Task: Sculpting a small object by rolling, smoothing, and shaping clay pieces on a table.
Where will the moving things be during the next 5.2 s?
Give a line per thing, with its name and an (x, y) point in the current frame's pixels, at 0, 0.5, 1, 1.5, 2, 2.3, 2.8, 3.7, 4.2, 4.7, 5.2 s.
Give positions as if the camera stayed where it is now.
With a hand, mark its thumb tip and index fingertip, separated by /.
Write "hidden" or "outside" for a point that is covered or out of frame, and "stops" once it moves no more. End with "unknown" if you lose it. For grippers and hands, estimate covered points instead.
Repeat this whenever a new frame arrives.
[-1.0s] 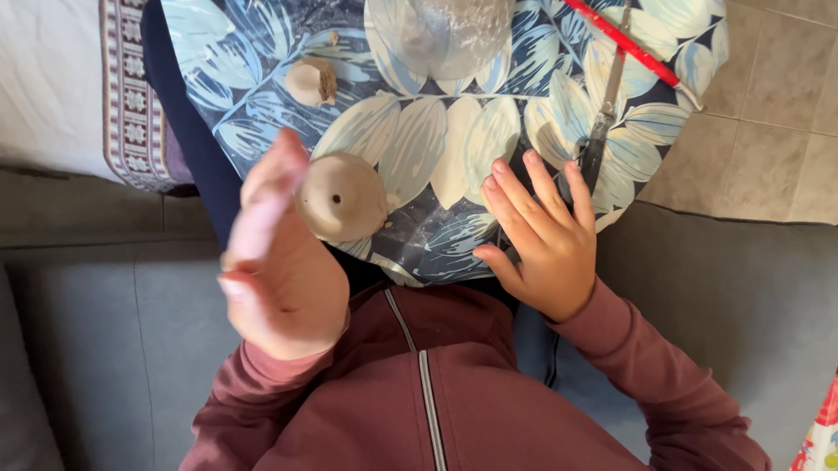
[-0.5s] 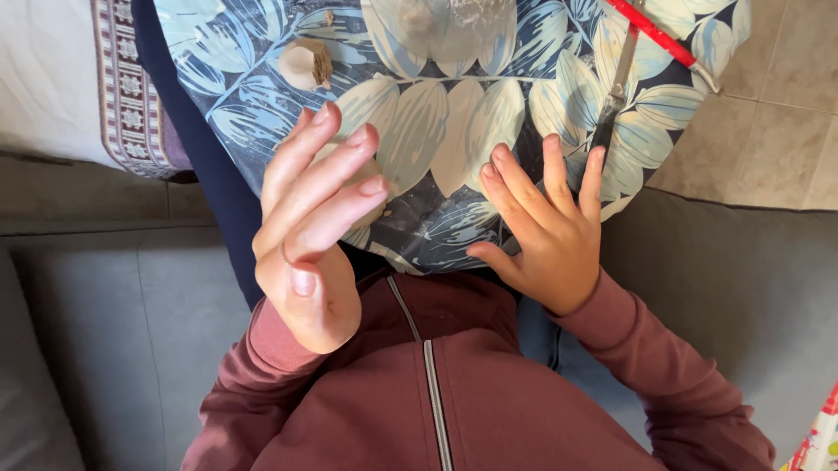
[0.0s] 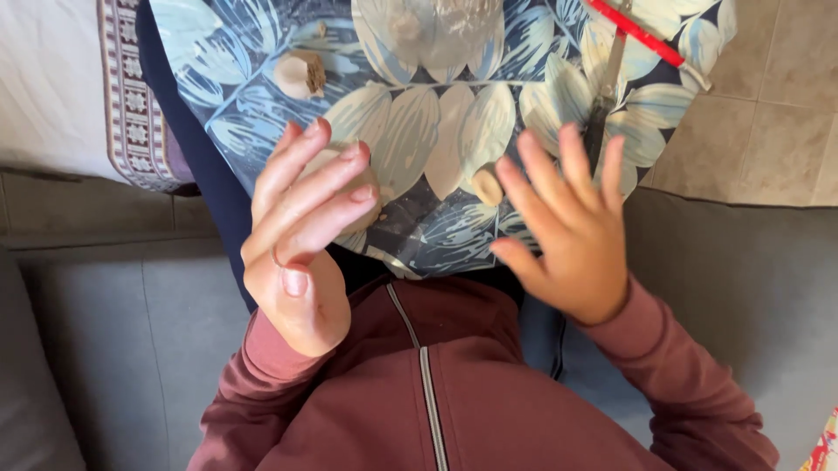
left hand: (293, 268)/(381, 199) (392, 271)/(436, 197) (495, 256)/(473, 178) (492, 261)/(476, 191) (494, 267)/(479, 194) (492, 268)/(480, 195) (492, 267)/(479, 200) (499, 261)/(476, 194) (513, 262)/(485, 181) (503, 270)/(448, 181) (494, 263)/(450, 183)
right hand: (485, 239)/(498, 161) (478, 246)/(485, 180) (493, 234)/(492, 173) (501, 248)/(505, 193) (492, 235)/(490, 176) (504, 245)/(502, 197) (491, 239)/(495, 175) (481, 252)/(489, 163) (483, 249)/(493, 164) (470, 262)/(482, 183) (470, 251)/(477, 182)

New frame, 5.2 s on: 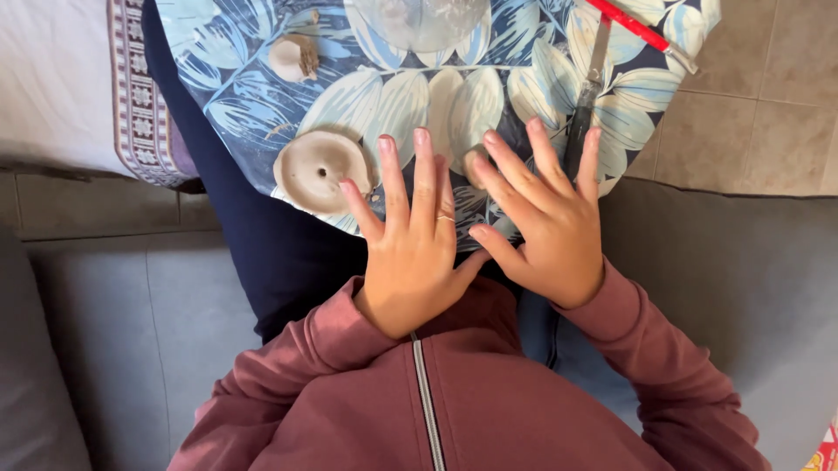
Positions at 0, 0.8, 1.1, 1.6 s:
left hand: (490, 240)/(445, 162) (497, 243)/(460, 158) (492, 242)/(461, 157) (505, 248)/(467, 175)
right hand: (465, 226)/(470, 158) (470, 215)/(474, 149) (459, 222)/(471, 152) (488, 219)/(491, 148)

